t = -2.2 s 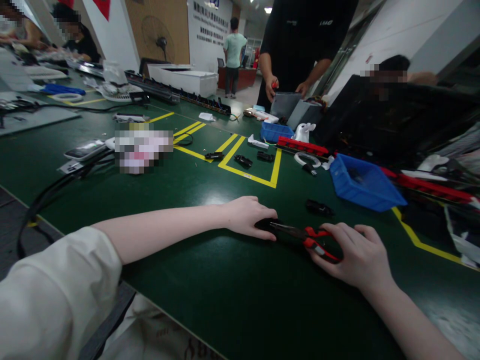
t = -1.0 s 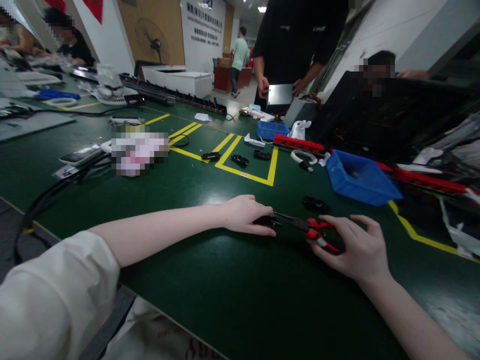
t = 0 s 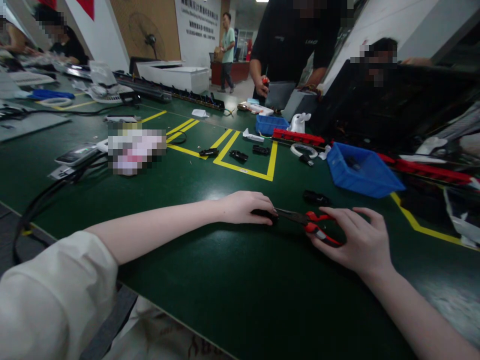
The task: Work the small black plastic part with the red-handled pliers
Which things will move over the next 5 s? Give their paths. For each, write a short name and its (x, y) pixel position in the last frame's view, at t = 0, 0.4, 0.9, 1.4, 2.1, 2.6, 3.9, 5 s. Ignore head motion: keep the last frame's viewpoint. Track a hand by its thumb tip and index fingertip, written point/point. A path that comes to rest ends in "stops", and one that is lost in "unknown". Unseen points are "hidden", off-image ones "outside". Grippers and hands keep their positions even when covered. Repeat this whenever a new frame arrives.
red-handled needle-nose pliers: (307, 221) (313, 224) (312, 229) (310, 230) (313, 224) (314, 224) (308, 233) (302, 235)
left hand: (270, 224)/(276, 219) (267, 227)/(280, 207) (266, 227)/(280, 200) (265, 230)/(274, 215) (267, 230)/(278, 208) (271, 225)/(274, 198) (270, 234)/(279, 207) (270, 236)/(276, 212)
right hand: (313, 229)/(318, 207) (322, 230)/(324, 205) (324, 234)/(326, 210) (323, 237)/(321, 216) (324, 232)/(332, 210) (324, 234)/(338, 210) (320, 244)/(328, 220) (316, 243)/(319, 225)

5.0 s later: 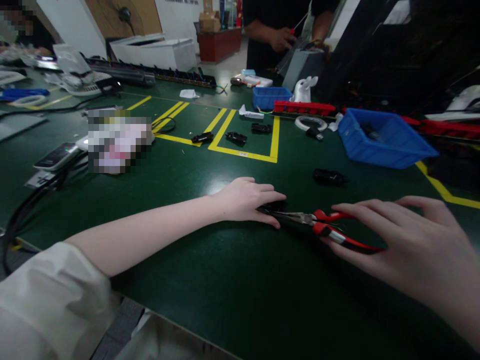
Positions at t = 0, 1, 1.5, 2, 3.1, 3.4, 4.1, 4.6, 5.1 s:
red-handled needle-nose pliers: (316, 222) (329, 208) (321, 210) (323, 208) (319, 211) (322, 214) (317, 217) stops
small black plastic part: (271, 209) (271, 207) (276, 213) (282, 215) (279, 212) (273, 208) (269, 212) stops
left hand: (278, 226)/(284, 197) (268, 207)/(274, 202) (264, 217)/(271, 219) (272, 219)/(274, 221) (277, 197)/(290, 195) (284, 215)/(302, 195) (276, 221)/(278, 207) (277, 229)/(276, 207) (278, 226)/(277, 207)
right hand: (334, 231)/(337, 209) (342, 218)/(354, 195) (332, 219)/(340, 194) (331, 219)/(341, 191) (326, 219)/(333, 200) (329, 224)/(331, 203) (326, 227)/(326, 206) stops

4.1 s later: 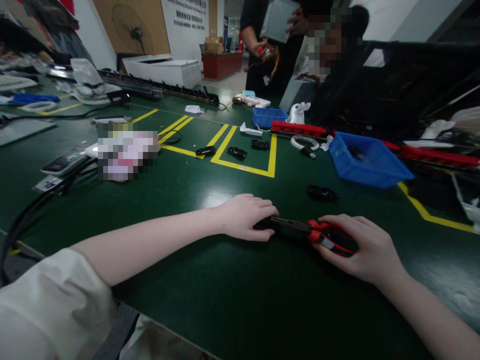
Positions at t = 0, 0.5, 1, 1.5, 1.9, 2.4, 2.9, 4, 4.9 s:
left hand: (273, 233)/(275, 220) (274, 240)/(273, 220) (275, 238)/(274, 220) (276, 239)/(280, 218) (274, 237)/(291, 214) (275, 236)/(285, 212) (275, 234)/(282, 209) (273, 233)/(283, 206) (275, 238)/(287, 212)

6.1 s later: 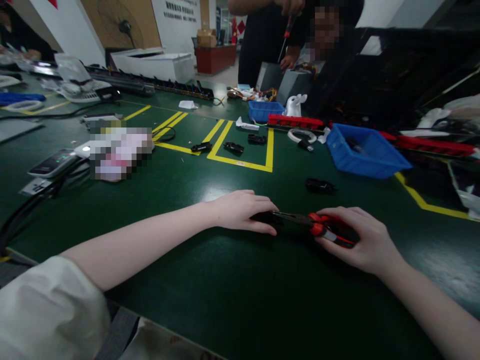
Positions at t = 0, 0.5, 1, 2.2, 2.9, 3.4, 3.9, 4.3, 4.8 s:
red-handled needle-nose pliers: (312, 223) (313, 224) (313, 223) (323, 216) (316, 221) stops
right hand: (318, 235)/(317, 214) (319, 234)/(316, 213) (318, 235)/(315, 214) (327, 226)/(329, 196) (323, 230)/(329, 200) (319, 230)/(323, 205) (319, 233)/(320, 207) (319, 232)/(318, 212) (317, 232)/(318, 213)

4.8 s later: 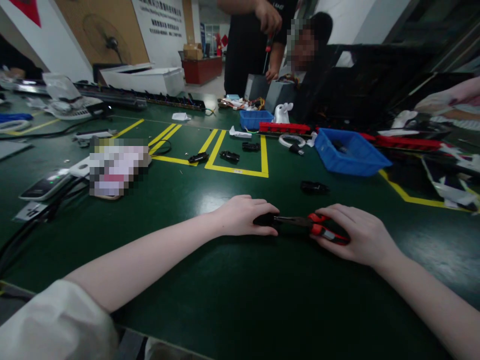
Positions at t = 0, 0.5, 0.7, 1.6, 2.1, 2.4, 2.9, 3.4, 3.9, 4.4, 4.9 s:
left hand: (277, 234)/(278, 213) (278, 238)/(278, 217) (281, 240)/(280, 219) (283, 240)/(284, 216) (282, 239)/(285, 215) (280, 234)/(282, 214) (278, 238)/(280, 216) (283, 237)/(272, 220) (284, 235)/(265, 220) stops
right hand: (316, 233)/(315, 214) (317, 231)/(315, 214) (323, 230)/(318, 214) stops

